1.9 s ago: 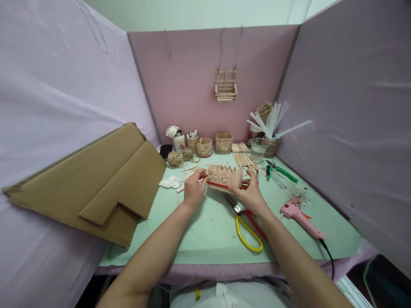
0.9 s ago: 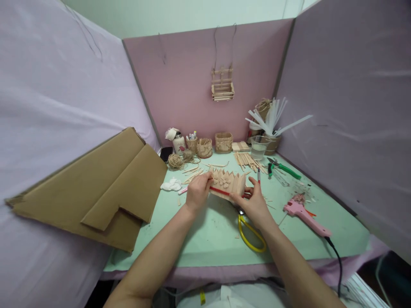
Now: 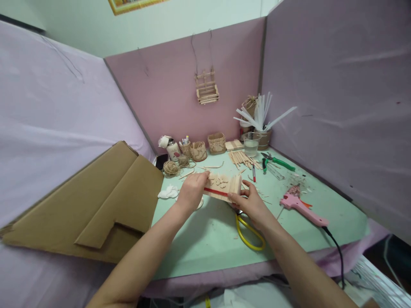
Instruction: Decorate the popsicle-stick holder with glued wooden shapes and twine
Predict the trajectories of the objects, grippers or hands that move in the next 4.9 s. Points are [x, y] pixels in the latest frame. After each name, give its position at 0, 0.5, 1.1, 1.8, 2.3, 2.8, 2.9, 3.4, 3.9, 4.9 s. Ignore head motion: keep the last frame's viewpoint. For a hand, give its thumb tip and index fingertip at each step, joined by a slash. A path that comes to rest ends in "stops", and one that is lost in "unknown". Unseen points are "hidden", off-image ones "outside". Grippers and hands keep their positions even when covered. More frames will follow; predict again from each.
right hand: [228, 191]/[241, 180] [228, 195]/[242, 180] [225, 199]/[242, 178] [224, 199]/[241, 179] [228, 198]/[241, 179] [224, 203]/[241, 179] stops

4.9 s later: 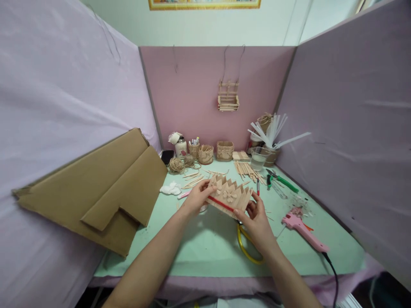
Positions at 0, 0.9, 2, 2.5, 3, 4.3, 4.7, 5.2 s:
popsicle-stick holder with red stripe: [229, 196] [235, 189] [234, 174] [225, 178] stops
left hand: [218, 186]/[217, 182] [220, 189]/[216, 180] [213, 184]/[206, 173] [202, 181]/[198, 176] [201, 183]/[199, 177] [200, 186]/[201, 186] [201, 198]/[205, 198] [202, 195]/[206, 198]
right hand: [235, 207]/[249, 190] [246, 197]/[250, 187] [240, 185]/[246, 170] [228, 188]/[237, 170] [229, 187]/[234, 169] [252, 214]/[253, 222] stops

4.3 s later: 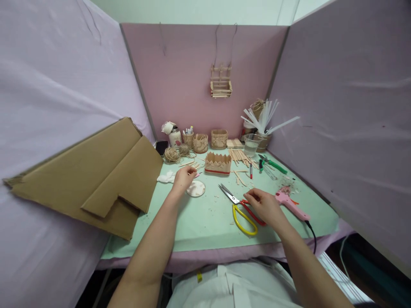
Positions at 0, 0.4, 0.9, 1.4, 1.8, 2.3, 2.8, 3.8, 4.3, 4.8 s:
left hand: [196, 173]/[197, 173] [198, 184]/[202, 183] [199, 182]/[202, 184] [219, 189]/[217, 192] [216, 184]/[216, 187] [214, 175]/[212, 177] [199, 166]/[196, 168] [192, 167]/[191, 167] [184, 164]/[183, 164] [183, 163]/[182, 164]
right hand: [245, 194]/[246, 200] [244, 195]/[244, 201] [244, 196]/[244, 202] [224, 191]/[221, 191] [224, 188]/[222, 190] [216, 174]/[214, 177] [210, 180]/[209, 182] [204, 186]/[203, 185] [195, 201]/[196, 173] [203, 200]/[198, 176]

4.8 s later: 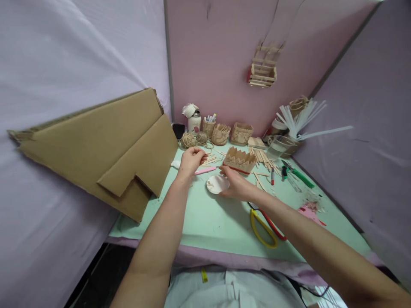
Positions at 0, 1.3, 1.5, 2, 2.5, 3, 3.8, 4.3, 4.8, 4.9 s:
left hand: [206, 152]/[205, 153] [232, 173]/[230, 173] [237, 176]/[232, 173] [240, 177]/[233, 174] [241, 177]/[234, 168] [234, 175]/[231, 172] [210, 188]/[211, 189] [237, 175]/[232, 176] [238, 172]/[236, 169] [238, 172]/[235, 169]
right hand: [220, 196]/[218, 169] [236, 173]/[236, 174] [237, 174]/[237, 175] [238, 174]/[237, 175] [238, 174]/[238, 175] [239, 175]/[238, 176] [239, 178]/[238, 179] [241, 177]/[240, 178] stops

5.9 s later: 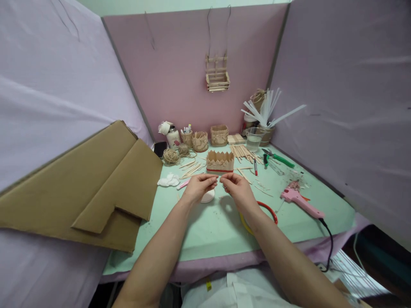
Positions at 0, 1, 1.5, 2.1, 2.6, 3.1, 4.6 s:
small wooden shape: [217, 178] [219, 182] [220, 183] [223, 183] [218, 178] [217, 178] [224, 186]
left hand: [220, 178]/[218, 177] [223, 184]/[218, 177] [223, 187]/[217, 178] [225, 185]/[223, 188] [221, 178]/[218, 183] [220, 177]/[217, 182] [224, 187]/[224, 188]
right hand: [220, 177]/[222, 179] [220, 180]/[221, 182] [222, 182]/[222, 184] [223, 182]/[223, 185] [225, 177]/[223, 180] [225, 179]/[223, 182] [226, 185]/[225, 187]

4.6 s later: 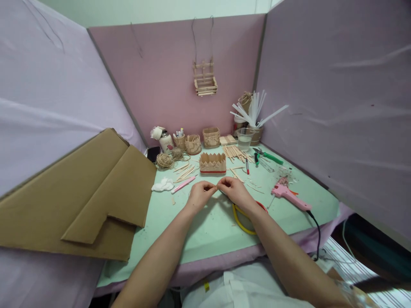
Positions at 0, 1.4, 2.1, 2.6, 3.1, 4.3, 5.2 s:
pink hot glue gun: [289, 196] [286, 191] [265, 185] [244, 192] stops
small wooden shape: [216, 187] [210, 179] [209, 180] [211, 181] stops
left hand: [217, 188]/[217, 189] [212, 180]/[209, 178] [212, 180]/[208, 179] [214, 182]/[211, 182] stops
right hand: [218, 185]/[218, 188] [280, 191]/[284, 186] [262, 188]/[255, 190] [247, 194]/[238, 200] stops

